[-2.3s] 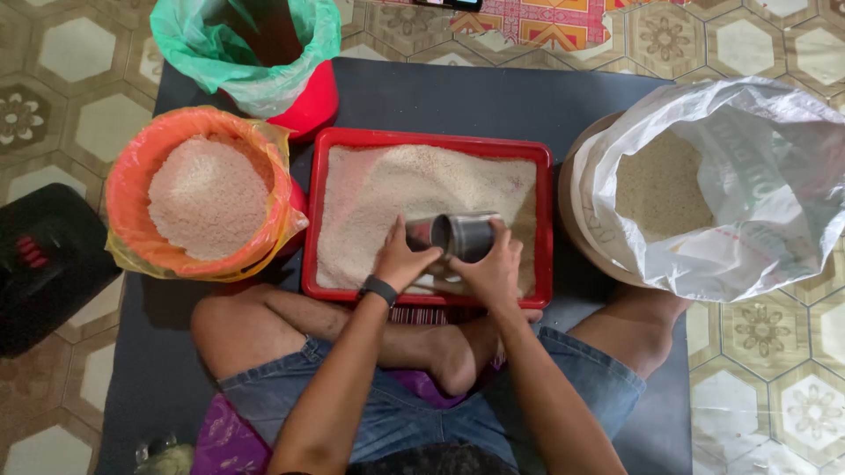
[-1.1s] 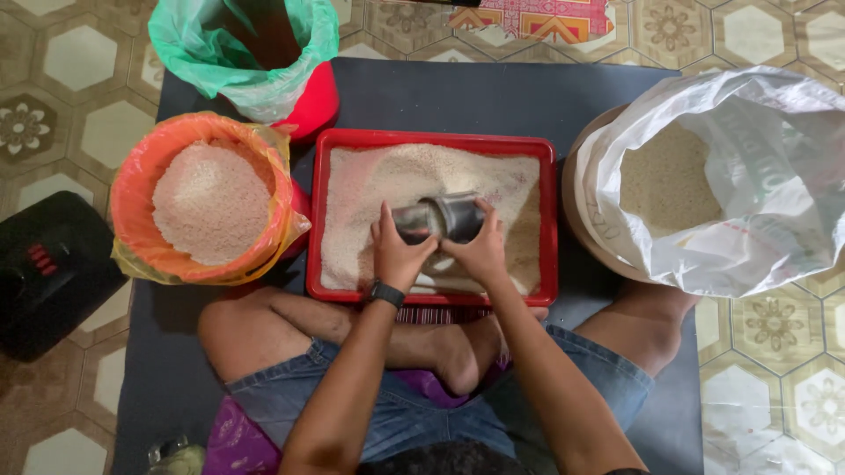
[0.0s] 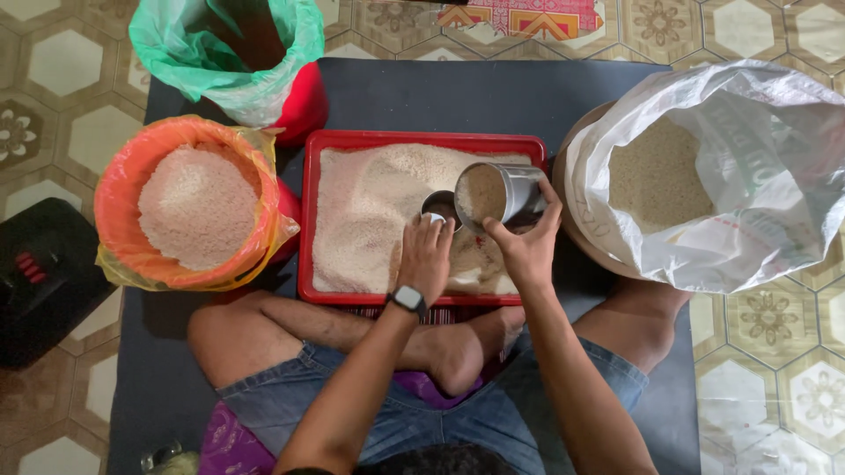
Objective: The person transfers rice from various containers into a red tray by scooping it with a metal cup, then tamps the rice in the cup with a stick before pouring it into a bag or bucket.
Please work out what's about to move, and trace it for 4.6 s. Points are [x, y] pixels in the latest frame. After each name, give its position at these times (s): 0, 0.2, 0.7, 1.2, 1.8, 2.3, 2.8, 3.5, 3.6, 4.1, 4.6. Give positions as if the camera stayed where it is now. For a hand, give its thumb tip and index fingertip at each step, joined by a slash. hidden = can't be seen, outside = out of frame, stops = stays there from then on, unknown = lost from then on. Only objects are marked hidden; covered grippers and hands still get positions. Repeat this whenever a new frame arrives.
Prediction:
large steel scooping cup: [500, 195] [501, 192] [499, 185] [499, 182] [495, 176] [493, 175] [498, 173] [492, 172] [490, 173] [509, 200] [509, 248]
white leveling stick: [456, 280] [456, 280] [456, 280] [456, 280] [456, 280] [456, 280] [435, 279] [344, 237] [338, 237] [344, 227] [445, 184]
left hand: [442, 248]/[451, 219] [445, 269]/[450, 232] [444, 271]/[449, 232] [431, 269]/[430, 229] [362, 268]/[326, 244] [410, 272]/[413, 249] [434, 281]/[432, 280] [354, 252]/[343, 229] [346, 255]/[335, 231] [352, 254]/[339, 232] [433, 196]/[437, 180]
right hand: [484, 214]/[542, 175] [480, 216]/[541, 167] [475, 223]/[527, 163] [473, 220]/[528, 160] [469, 221]/[518, 157] [469, 223]/[515, 157] [472, 222]/[521, 154] [469, 222]/[509, 156] [469, 223]/[506, 158] [486, 244]/[524, 188] [483, 279]/[523, 231]

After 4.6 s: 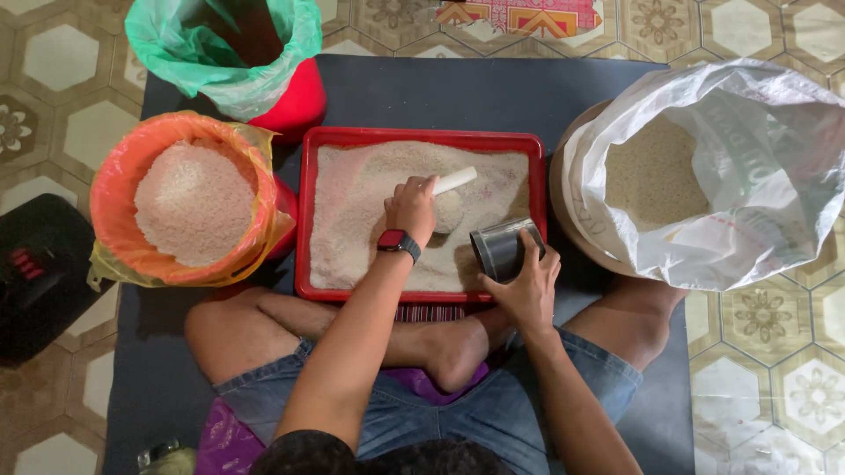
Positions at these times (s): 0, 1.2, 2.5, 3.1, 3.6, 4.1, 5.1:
small steel measuring cup: [445, 211] [445, 211] [445, 211] [445, 211] [445, 211] [446, 213] [219, 166]
white leveling stick: [444, 183] [448, 217] [443, 255] [439, 257] [427, 287] stops
left hand: [432, 196]/[436, 180] [422, 230]/[438, 208] [434, 262]/[444, 252] [431, 261]/[441, 254] [422, 270]/[430, 254] [456, 239]/[438, 185] [228, 154]/[131, 126]

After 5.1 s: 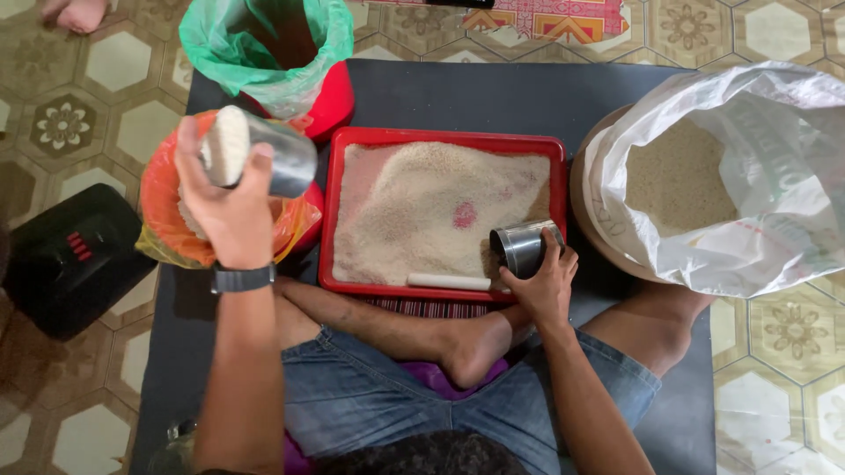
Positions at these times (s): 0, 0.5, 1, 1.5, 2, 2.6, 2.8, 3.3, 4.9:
small steel measuring cup: [261, 153] [241, 161] [224, 158] [218, 163] [230, 180] [338, 241] [367, 258] [401, 251] [397, 215]
large steel scooping cup: [527, 247] [524, 247] [524, 249] [523, 248] [523, 248] [447, 155] [392, 149] [442, 206] [497, 178]
left hand: [269, 144]/[189, 118] [208, 137]/[179, 139] [172, 137]/[187, 137] [160, 155]/[187, 143] [199, 172]/[169, 165] [335, 235]/[289, 217] [364, 245]/[328, 240] [389, 232]/[361, 240] [419, 235]/[363, 201]
right hand: [502, 271]/[545, 229] [500, 270]/[542, 228] [499, 270]/[541, 229] [503, 273]/[543, 229] [503, 272]/[545, 229] [442, 195]/[466, 127] [406, 193]/[396, 121] [446, 248]/[462, 174] [462, 212]/[493, 171]

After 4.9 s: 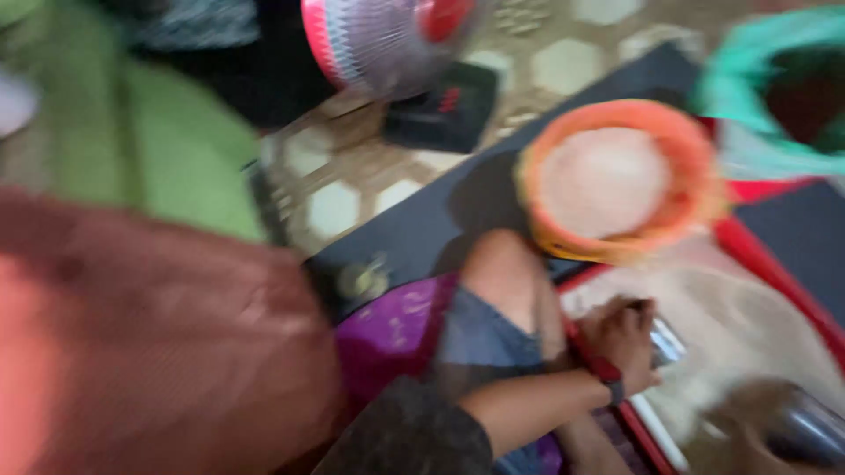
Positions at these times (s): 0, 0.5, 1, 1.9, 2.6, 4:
small steel measuring cup: [659, 342] [701, 388] [689, 373] [719, 414] stops
large steel scooping cup: [800, 429] [755, 441] outside outside outside outside
left hand: [656, 376]/[646, 300] [718, 416]/[682, 339] [706, 410]/[696, 335] [676, 462]/[729, 438] [670, 449]/[727, 437] [672, 459]/[734, 444]
right hand: [713, 404]/[803, 418] [706, 422]/[795, 455] outside outside outside outside

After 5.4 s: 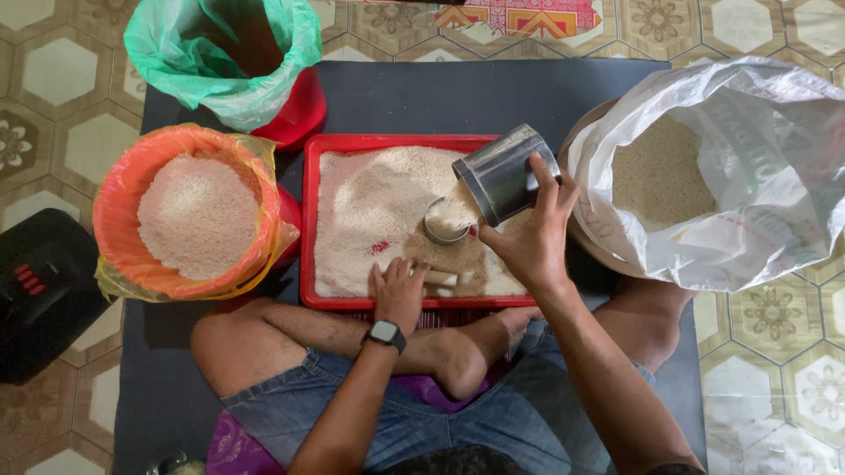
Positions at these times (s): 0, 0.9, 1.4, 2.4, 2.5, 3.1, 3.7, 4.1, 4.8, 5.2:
large steel scooping cup: [507, 175] [504, 171] [500, 171] [509, 237] stops
white leveling stick: [425, 276] [422, 267] [419, 265] [414, 195] [429, 182] [448, 215] [465, 193] [448, 231] [419, 274] [422, 275]
left hand: [422, 288]/[425, 268] [417, 277]/[424, 259] [415, 275]/[418, 256] [408, 209]/[409, 184] [418, 199]/[421, 172] [432, 225]/[448, 206] [443, 208]/[457, 183] [424, 250]/[444, 221] [407, 282]/[421, 267] [417, 281]/[422, 268]
right hand: [484, 221]/[535, 147] [478, 226]/[530, 148] [481, 226]/[524, 154] [494, 277]/[524, 220] [492, 276]/[528, 222] [490, 270]/[529, 219] [496, 268]/[536, 217] [493, 260]/[545, 212] [554, 237]/[557, 246] [566, 225]/[568, 234]

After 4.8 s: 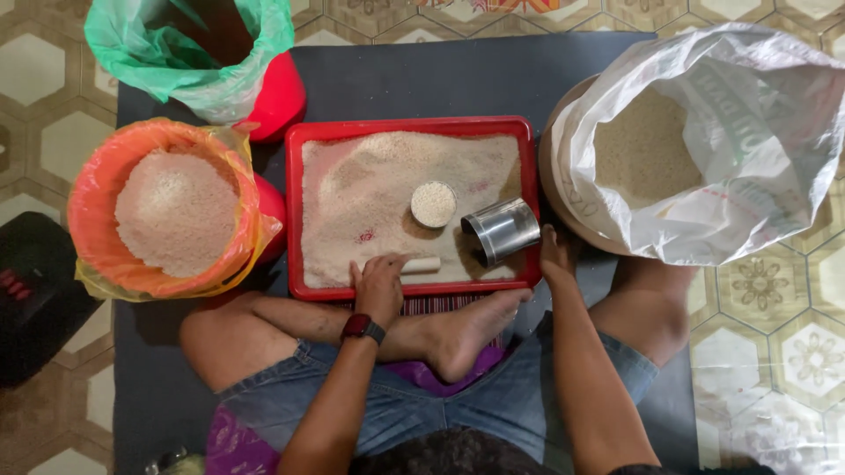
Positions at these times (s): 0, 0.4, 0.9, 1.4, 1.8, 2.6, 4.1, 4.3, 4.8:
small steel measuring cup: [433, 206] [433, 206] [433, 206] [433, 206] [433, 206] [433, 206] [423, 195] [392, 188] [163, 191]
left hand: [396, 275]/[410, 259] [406, 274]/[411, 260] [407, 273]/[403, 257] [405, 273]/[401, 257] [401, 268]/[395, 251] [397, 263]/[393, 249] [445, 212]/[401, 167] [423, 198]/[369, 157] [195, 172]/[69, 168]
right hand: [544, 225]/[549, 233] [553, 213]/[557, 221] [547, 225]/[546, 230] [548, 225]/[549, 230] [542, 230]/[565, 224] [520, 241]/[535, 231] [472, 256]/[516, 214] stops

